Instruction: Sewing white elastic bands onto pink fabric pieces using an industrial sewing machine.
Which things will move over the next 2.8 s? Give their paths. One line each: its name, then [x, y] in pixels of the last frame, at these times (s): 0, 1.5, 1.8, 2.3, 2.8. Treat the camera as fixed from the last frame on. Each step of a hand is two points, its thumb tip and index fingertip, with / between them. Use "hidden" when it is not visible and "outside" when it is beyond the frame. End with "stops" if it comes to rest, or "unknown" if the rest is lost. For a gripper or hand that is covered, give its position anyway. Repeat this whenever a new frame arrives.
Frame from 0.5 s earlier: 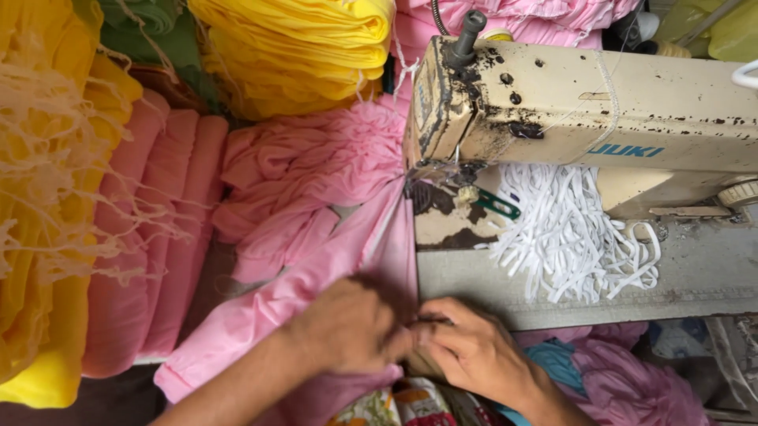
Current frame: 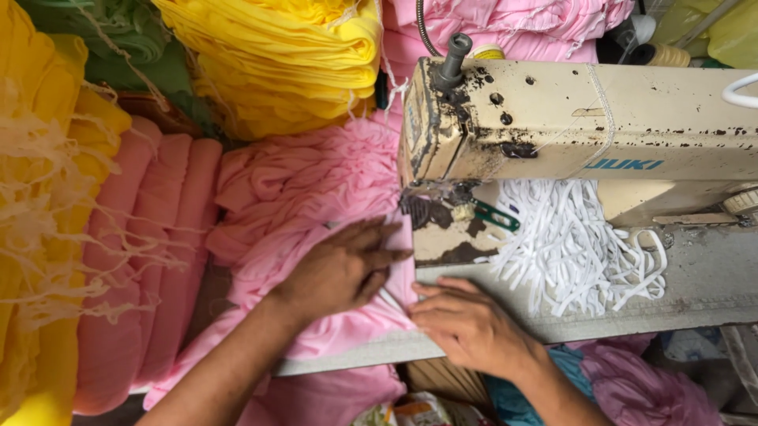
pink fabric piece: [326, 290] [330, 315] [328, 319] [322, 299] [341, 266]
left hand: [387, 272]/[411, 252] [413, 407]/[434, 363] [421, 394]/[400, 383] [390, 290]/[412, 272] [334, 211]/[325, 143]
right hand: [420, 326]/[412, 322] [432, 356]/[432, 310] [441, 364]/[424, 360] [420, 340]/[410, 339] [444, 327]/[444, 285]

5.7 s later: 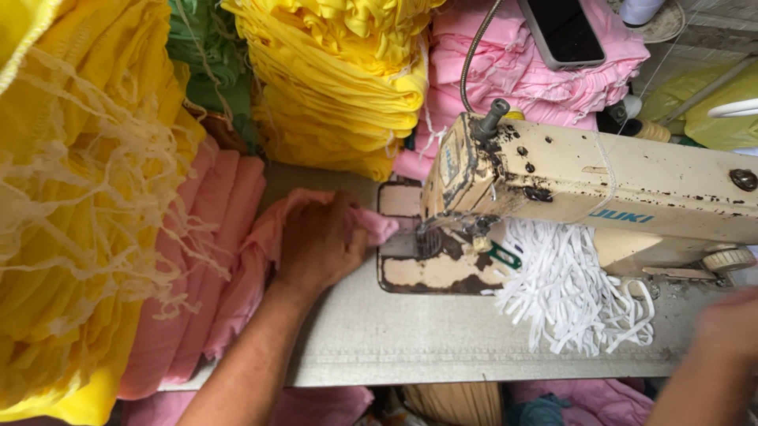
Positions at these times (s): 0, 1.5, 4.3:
pink fabric piece: [290, 231] [305, 232] [328, 248]
left hand: [363, 226]/[352, 214] [435, 237]/[413, 225] unknown
right hand: [742, 298]/[748, 295] [561, 306]/[564, 289] [555, 287]/[555, 274]

